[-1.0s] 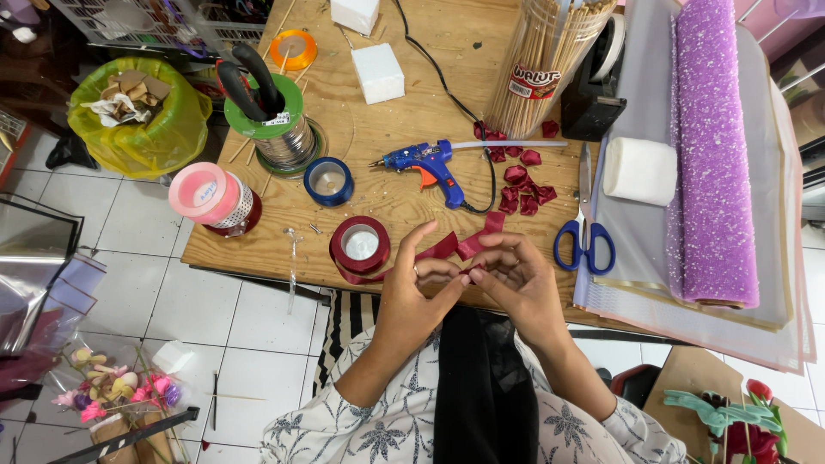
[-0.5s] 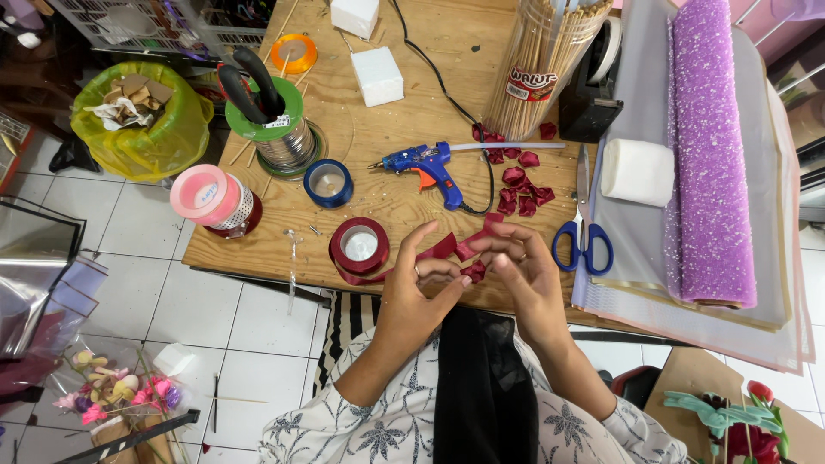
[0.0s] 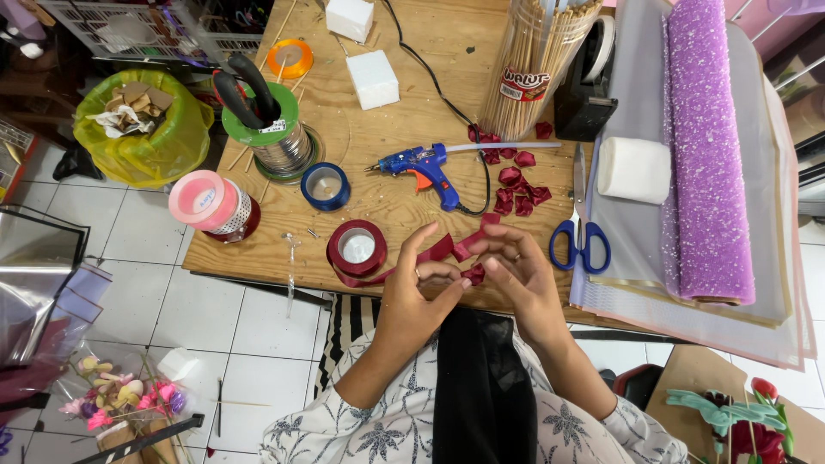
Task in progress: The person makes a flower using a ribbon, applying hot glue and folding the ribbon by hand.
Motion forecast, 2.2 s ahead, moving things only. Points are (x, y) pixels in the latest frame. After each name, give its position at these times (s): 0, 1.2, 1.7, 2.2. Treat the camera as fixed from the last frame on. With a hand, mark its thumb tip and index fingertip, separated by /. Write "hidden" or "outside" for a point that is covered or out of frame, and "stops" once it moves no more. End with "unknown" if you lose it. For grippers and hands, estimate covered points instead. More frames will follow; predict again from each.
left hand: (466, 284)/(436, 222) (462, 279)/(466, 277) (446, 270)/(456, 262) (448, 265)/(454, 254)
right hand: (489, 260)/(490, 225) (481, 274)/(485, 245) (541, 181)/(546, 173) (478, 247)/(476, 241)

